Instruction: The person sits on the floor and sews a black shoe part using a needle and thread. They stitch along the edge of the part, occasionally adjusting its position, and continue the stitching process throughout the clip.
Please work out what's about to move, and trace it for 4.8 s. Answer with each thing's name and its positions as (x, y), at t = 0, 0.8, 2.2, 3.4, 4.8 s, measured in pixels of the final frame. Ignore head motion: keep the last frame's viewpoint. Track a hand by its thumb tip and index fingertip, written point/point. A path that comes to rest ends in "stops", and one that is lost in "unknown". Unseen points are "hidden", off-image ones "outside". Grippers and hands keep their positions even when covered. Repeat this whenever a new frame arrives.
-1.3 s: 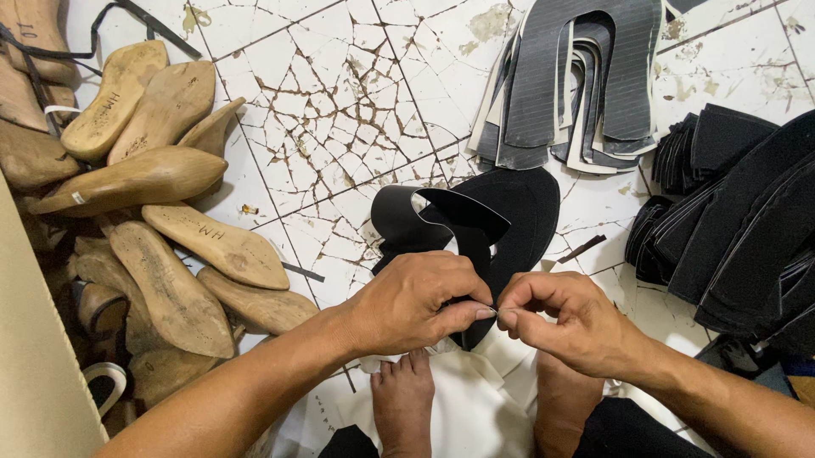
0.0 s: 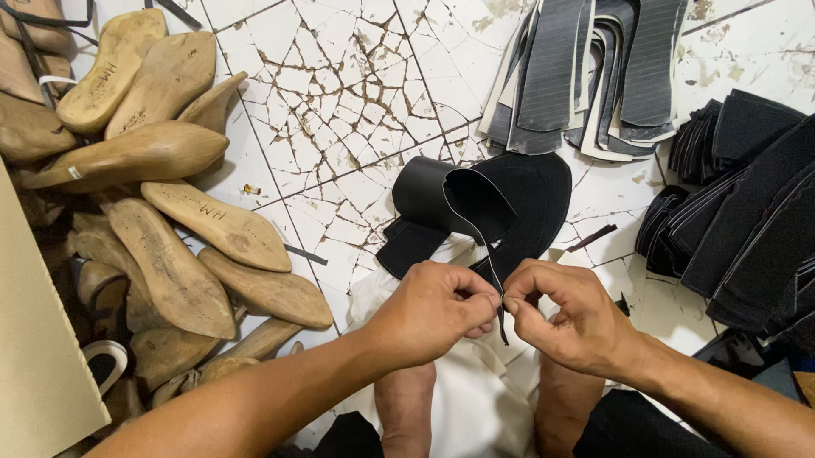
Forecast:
black U-shaped shoe upper piece: (458, 210) (456, 211) (462, 207) (472, 225) (553, 266)
left hand: (491, 301)/(497, 309) (495, 311)/(499, 314) (498, 296)/(497, 302) (480, 273)/(471, 273) (511, 345)/(481, 315)
right hand: (518, 309)/(514, 304) (521, 313)/(517, 309) (519, 299)/(515, 299) (649, 210)/(641, 226) (655, 192)/(545, 163)

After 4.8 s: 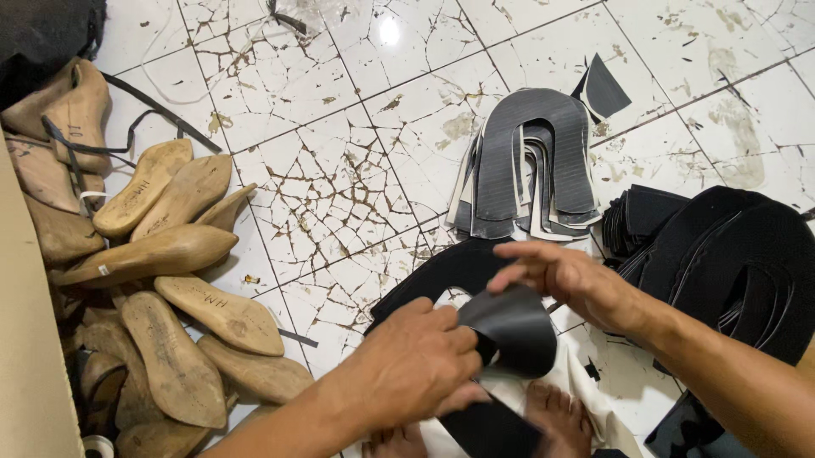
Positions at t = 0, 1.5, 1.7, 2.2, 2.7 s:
black U-shaped shoe upper piece: (507, 331) (471, 279) (473, 297) (477, 276) (477, 273)
left hand: (480, 403)/(454, 378) (466, 360)/(474, 288) (451, 344)/(468, 350) (424, 331)/(411, 300) (414, 402)/(405, 396)
right hand: (564, 269)/(493, 250) (499, 329)/(477, 279) (533, 307)/(555, 226) (518, 290)/(528, 256) (522, 317)/(519, 288)

